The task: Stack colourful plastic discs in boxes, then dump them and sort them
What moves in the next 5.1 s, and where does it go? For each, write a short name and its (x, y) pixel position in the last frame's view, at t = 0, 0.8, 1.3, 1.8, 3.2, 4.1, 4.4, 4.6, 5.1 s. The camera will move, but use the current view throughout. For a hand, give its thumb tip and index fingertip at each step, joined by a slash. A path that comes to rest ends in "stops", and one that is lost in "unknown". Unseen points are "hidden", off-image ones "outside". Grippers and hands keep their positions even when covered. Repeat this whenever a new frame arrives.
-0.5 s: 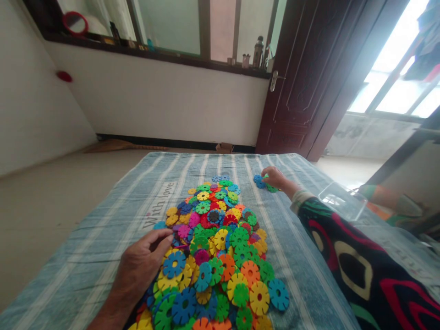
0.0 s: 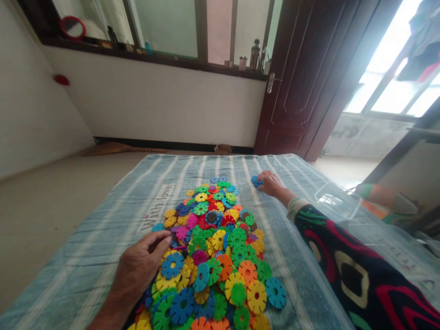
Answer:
right hand: (260, 187)/(258, 183) (225, 227)/(226, 230) (192, 316)/(195, 305) (181, 324)/(186, 327) (261, 189)/(258, 185) (190, 302)/(191, 296) (185, 301)/(181, 298) outside/(166, 313) outside/(186, 314)

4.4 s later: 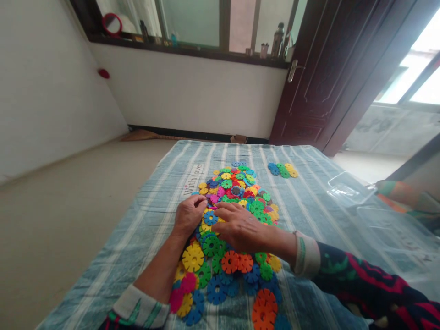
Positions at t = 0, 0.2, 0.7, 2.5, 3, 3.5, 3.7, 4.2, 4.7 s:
yellow plastic disc: hidden hidden hidden (255, 187) hidden hidden hidden hidden (296, 174)
right hand: (219, 235)/(216, 234) (208, 250)/(207, 241) (215, 264)/(219, 244) (245, 188)/(241, 189) (276, 167)/(273, 168) (274, 173)/(270, 168) (274, 173)/(269, 169) (275, 173)/(271, 167) (240, 213)/(238, 213)

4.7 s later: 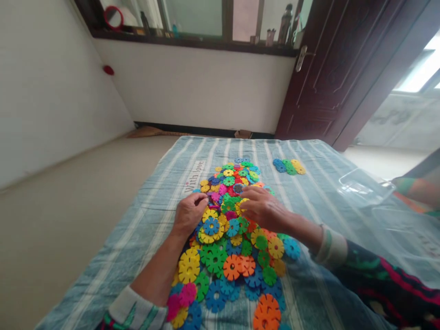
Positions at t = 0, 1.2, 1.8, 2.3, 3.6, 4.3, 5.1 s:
green plastic disc: hidden hidden hidden hidden (275, 233) (256, 217) (241, 204)
left hand: (206, 199)/(209, 199) (208, 198)/(209, 198) (208, 198)/(210, 197) (209, 198)/(210, 197) (267, 234)/(265, 244) (252, 215)/(250, 220) (240, 205)/(238, 205)
right hand: (242, 212)/(240, 212) (256, 263)/(258, 269) (273, 240)/(270, 242) (284, 300)/(273, 286) (281, 235)/(275, 236) (252, 281)/(246, 250) (261, 209)/(267, 192)

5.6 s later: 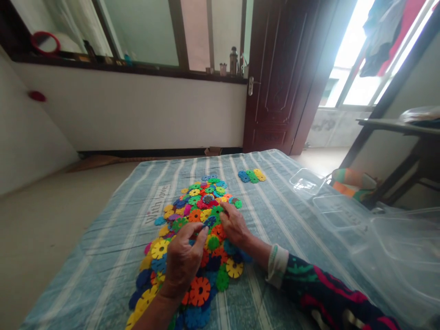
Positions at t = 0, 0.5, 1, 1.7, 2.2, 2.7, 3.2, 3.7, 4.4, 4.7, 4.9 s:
green plastic disc: (206, 226) (210, 226) (249, 173) (250, 176) (254, 180) stops
yellow plastic disc: hidden hidden hidden hidden hidden hidden hidden (236, 207) (264, 177) stops
left hand: (206, 228)/(206, 228) (208, 229)/(210, 229) (207, 231)/(209, 228) (206, 233)/(209, 230) (206, 234)/(210, 232) (201, 230)/(205, 226) (204, 217)/(202, 217) (206, 210)/(202, 218) (214, 202)/(214, 205) (193, 205)/(192, 208) (192, 208)/(192, 210)
right hand: (220, 213)/(216, 205) (214, 223)/(213, 225) (250, 177)/(248, 179) (249, 176)/(246, 178) (232, 217)/(233, 222) (239, 225)/(236, 229) (238, 223)/(236, 226) (237, 212)/(235, 214) (268, 177)/(264, 180) stops

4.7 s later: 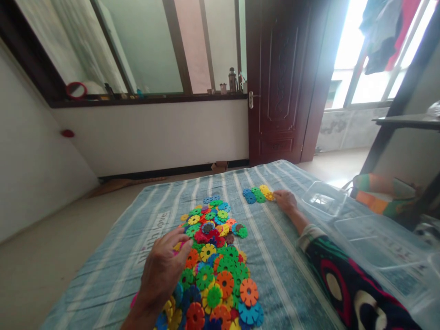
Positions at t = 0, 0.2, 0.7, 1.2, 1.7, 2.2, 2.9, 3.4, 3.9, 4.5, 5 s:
yellow plastic disc: (208, 251) (208, 251) (208, 251) (209, 249) (216, 245) (270, 196) (271, 199) stops
left hand: (190, 241)/(189, 243) (189, 245)/(190, 245) (206, 254)/(204, 248) (204, 251)/(204, 249) (215, 246)/(211, 250) (212, 250)/(211, 248) (206, 257)/(206, 254) (191, 257)/(194, 256) (168, 286)/(174, 279) (140, 322)/(137, 316) (151, 281)/(144, 286)
right hand: (274, 195)/(272, 199) (275, 196)/(273, 200) (275, 196)/(274, 199) (271, 190)/(267, 190) (216, 250)/(216, 252) (270, 193)/(269, 198) (274, 196)/(273, 197) (277, 197)/(275, 196) (278, 198)/(276, 198) (278, 200)/(276, 200) (276, 196)/(274, 197)

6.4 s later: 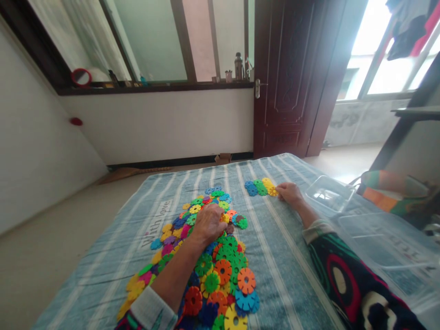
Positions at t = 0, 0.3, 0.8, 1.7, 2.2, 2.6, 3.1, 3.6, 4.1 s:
yellow plastic disc: hidden hidden hidden (221, 220) (223, 219) (224, 218) (229, 215) (254, 191) (274, 192)
left hand: (223, 224)/(224, 221) (222, 221)/(223, 211) (221, 220)/(222, 210) (223, 224)/(225, 217) (222, 224)/(225, 220) (222, 223)/(225, 218) (232, 221)/(233, 213) (229, 216)/(232, 214) (218, 215)/(223, 216)
right hand: (277, 189)/(275, 193) (277, 189)/(275, 188) (270, 195)/(275, 187) (269, 194)/(277, 195) (269, 194)/(275, 190) (269, 194)/(275, 187) (242, 205)/(245, 208) (256, 192)/(257, 194) (275, 191)/(276, 194)

